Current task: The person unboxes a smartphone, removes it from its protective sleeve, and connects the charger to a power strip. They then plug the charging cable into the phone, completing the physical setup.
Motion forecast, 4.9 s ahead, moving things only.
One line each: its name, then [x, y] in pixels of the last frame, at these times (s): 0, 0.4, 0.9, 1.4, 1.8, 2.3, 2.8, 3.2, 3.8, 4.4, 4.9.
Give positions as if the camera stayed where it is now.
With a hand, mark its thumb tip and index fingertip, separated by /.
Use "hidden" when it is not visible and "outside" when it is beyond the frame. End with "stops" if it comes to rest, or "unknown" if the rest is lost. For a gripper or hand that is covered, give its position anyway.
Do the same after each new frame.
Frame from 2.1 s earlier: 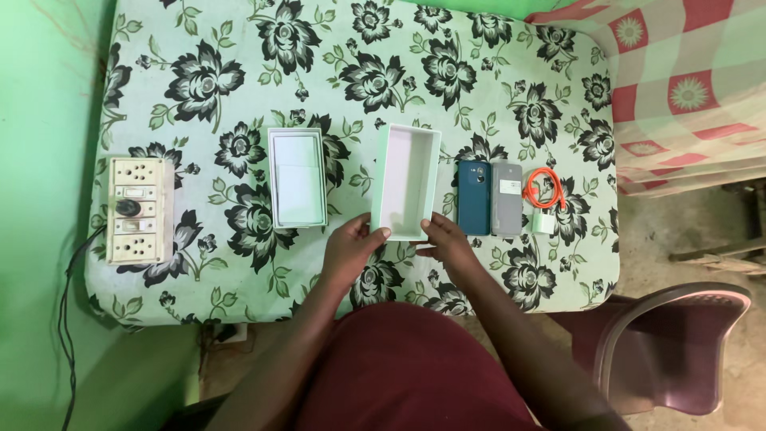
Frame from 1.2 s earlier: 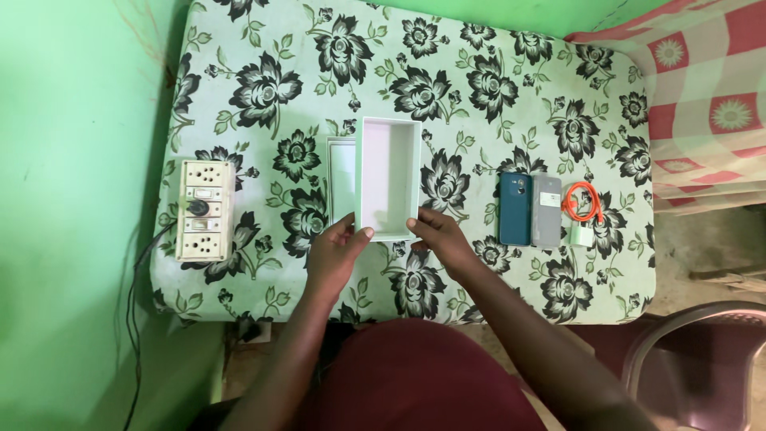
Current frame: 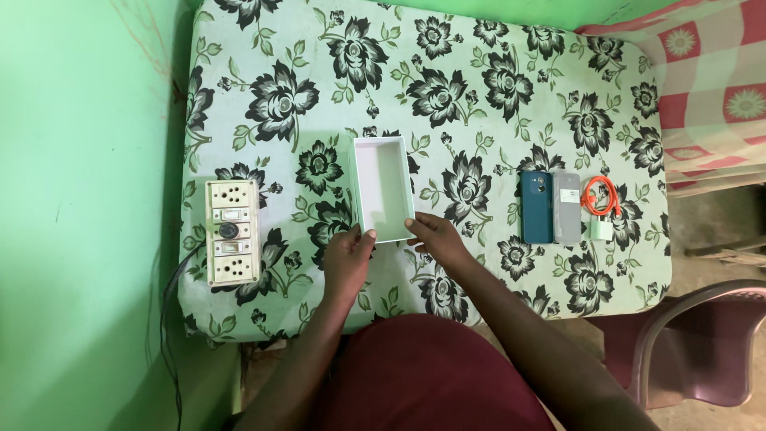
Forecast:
white open box half: [383, 189] [382, 189] [382, 188] [381, 189] [382, 190] [380, 189] [370, 185] [369, 183] [362, 189] stops
left hand: [374, 231]/[370, 240] [372, 229]/[371, 238] [372, 231]/[372, 239] [372, 233]/[366, 229] [373, 235]/[363, 226] [369, 232]/[357, 223] [357, 227]/[353, 220] [355, 227]/[352, 217] [374, 265]/[373, 272] [459, 277]/[459, 269] [489, 277]/[491, 270]
right hand: [409, 221]/[405, 219] [408, 219]/[405, 218] [407, 220]/[403, 219] [407, 224]/[404, 218] [407, 225]/[404, 219] [407, 224]/[401, 230] [399, 219]/[393, 226] [398, 219]/[393, 223] [407, 235]/[394, 235] [452, 266]/[441, 266] [485, 269]/[472, 261]

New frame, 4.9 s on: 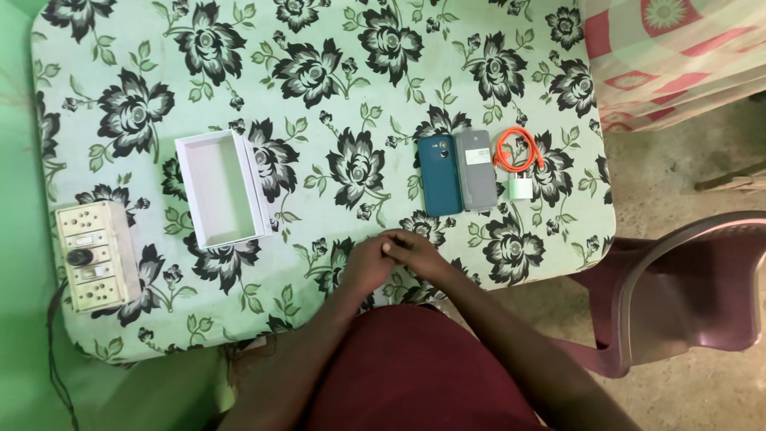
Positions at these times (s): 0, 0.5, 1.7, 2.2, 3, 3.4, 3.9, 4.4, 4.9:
left hand: [390, 255]/[394, 246] [404, 247]/[402, 242] [437, 208]/[426, 219] [455, 202]/[446, 196] [468, 216]/[471, 186] stops
right hand: [386, 247]/[380, 239] [401, 246]/[389, 237] [436, 240]/[421, 230] [464, 220]/[456, 220] [494, 203]/[503, 188] [493, 204]/[498, 188] [503, 196]/[496, 191] [499, 193]/[500, 198] [496, 195]/[494, 202]

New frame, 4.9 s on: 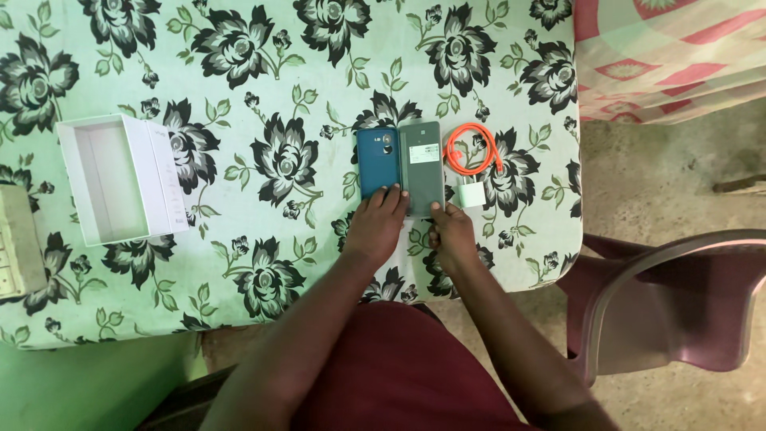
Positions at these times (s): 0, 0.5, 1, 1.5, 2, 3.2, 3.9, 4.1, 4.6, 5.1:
black smartphone: [423, 169] [426, 168] [410, 163] [375, 150] [290, 176] [243, 183] [251, 185] [250, 182] [250, 178] [248, 175]
translucent phone sleeve with white label: [423, 168] [426, 167] [410, 163] [375, 150] [290, 174] [242, 181] [250, 184] [248, 181] [249, 177] [247, 173]
left hand: [398, 223]/[404, 192] [397, 224]/[406, 185] [378, 208]/[375, 162] [302, 170]/[315, 142] [234, 175]/[289, 161] [187, 177]/[239, 164] [210, 184]/[224, 180] [208, 181]/[222, 179] [206, 178]/[220, 174] [200, 174]/[216, 173]
right hand: [433, 204]/[431, 210] [436, 203]/[437, 210] [425, 206]/[425, 214] [390, 205]/[390, 220] [322, 231]/[324, 247] [289, 247]/[283, 238] [289, 242]/[283, 241] [293, 242]/[288, 242] [292, 244]/[284, 237] [290, 235]/[277, 231]

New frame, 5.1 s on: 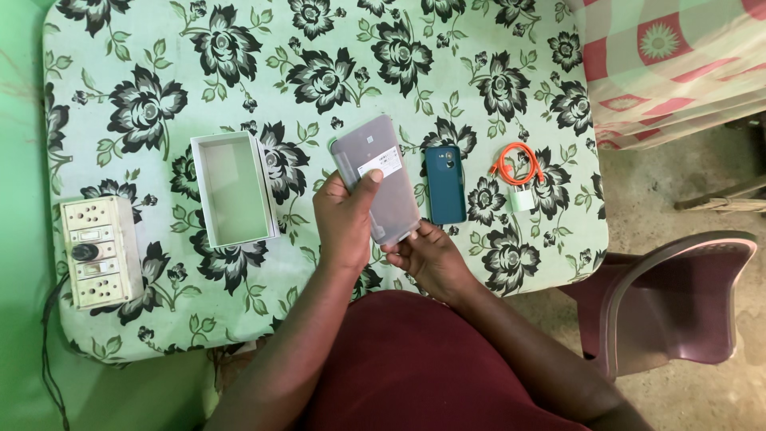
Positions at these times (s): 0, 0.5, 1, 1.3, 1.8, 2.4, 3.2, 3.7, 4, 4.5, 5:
black smartphone: [377, 180] [377, 183] [378, 184] [378, 185] [378, 188] [382, 194] [385, 204] [383, 209] [381, 212] [379, 217] [379, 226]
translucent phone sleeve with white label: [376, 178] [376, 180] [375, 180] [374, 179] [373, 178] [377, 182] [376, 186] [374, 188] [369, 189] [365, 189] [362, 191]
left hand: [373, 173]/[375, 174] [374, 173]/[378, 173] [374, 174]/[378, 174] [373, 173]/[377, 171] [370, 174]/[374, 172] [374, 179]/[378, 175] [372, 181]/[376, 182] [368, 186]/[372, 186] [362, 186]/[366, 185] [359, 188]/[360, 185] [355, 190]/[358, 186]
right hand: [410, 230]/[397, 228] [414, 227]/[399, 228] [412, 228]/[399, 228] [412, 230]/[399, 229] [409, 233]/[397, 229] [409, 239]/[399, 227] [409, 247]/[399, 239] [405, 250]/[394, 234] [402, 250]/[391, 238] [401, 255]/[390, 246] [403, 263]/[391, 252]

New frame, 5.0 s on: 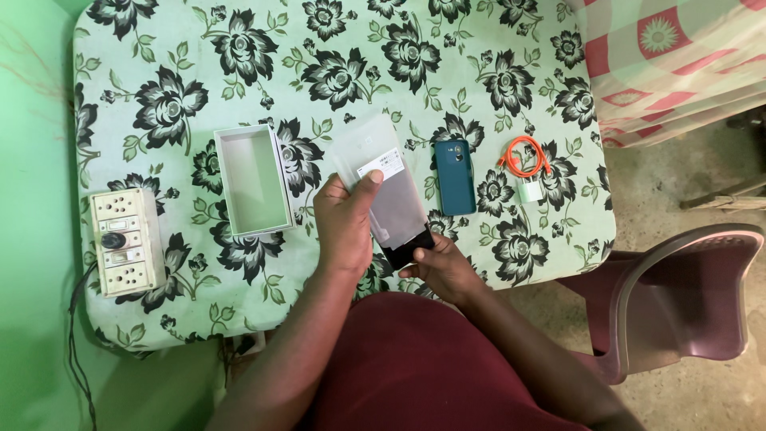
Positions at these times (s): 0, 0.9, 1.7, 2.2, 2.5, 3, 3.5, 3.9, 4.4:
black smartphone: [395, 212] [397, 224] [402, 234] [402, 238] [404, 240] [407, 246] [408, 249] [433, 234] [441, 201]
translucent phone sleeve with white label: [378, 178] [376, 182] [376, 176] [371, 172] [368, 166] [365, 160] [339, 141] [328, 182] [318, 230]
left hand: [373, 174]/[375, 172] [372, 180]/[373, 175] [370, 172]/[376, 164] [365, 167]/[370, 158] [364, 163]/[367, 155] [360, 157]/[364, 149] [336, 141]/[336, 132] [325, 179]/[325, 169] [314, 223]/[314, 219]
right hand: [417, 250]/[405, 240] [417, 261]/[407, 253] [420, 269]/[411, 260] [421, 270]/[414, 266] [422, 271]/[416, 267] [424, 278]/[423, 279] [426, 280]/[423, 278] [446, 268]/[438, 263] [448, 241]/[440, 234]

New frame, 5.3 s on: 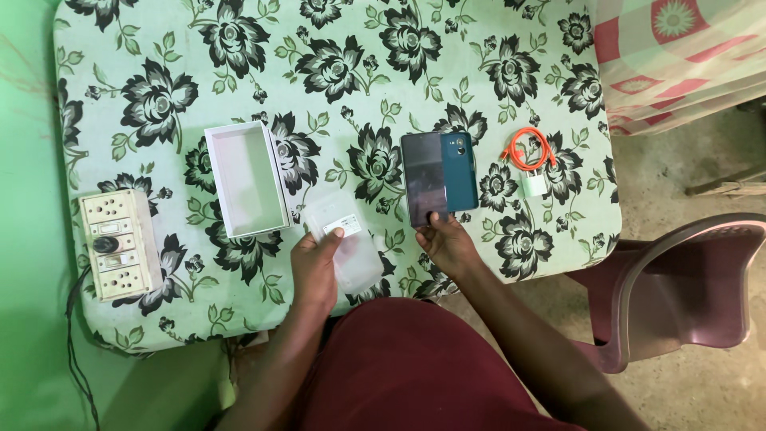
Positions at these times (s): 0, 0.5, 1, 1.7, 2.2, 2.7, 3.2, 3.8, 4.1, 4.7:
translucent phone sleeve with white label: [342, 241] [354, 241] [367, 240] [375, 236] [375, 239] [372, 241] [366, 246] [361, 251] [360, 251] [354, 238]
left hand: [339, 231]/[341, 225] [349, 229]/[354, 229] [362, 228]/[367, 229] [371, 225]/[376, 226] [371, 228]/[375, 227] [369, 232]/[372, 230] [363, 236]/[366, 234] [356, 240]/[359, 237] [355, 239]/[359, 237] [350, 229]/[354, 228]
right hand: [433, 214]/[432, 214] [431, 212]/[428, 214] [427, 211]/[425, 212] [425, 209]/[420, 210] [423, 206]/[418, 208] [424, 208]/[418, 209] [424, 219]/[419, 218] [425, 221]/[424, 218] [429, 219]/[423, 220] [386, 243]/[381, 238]

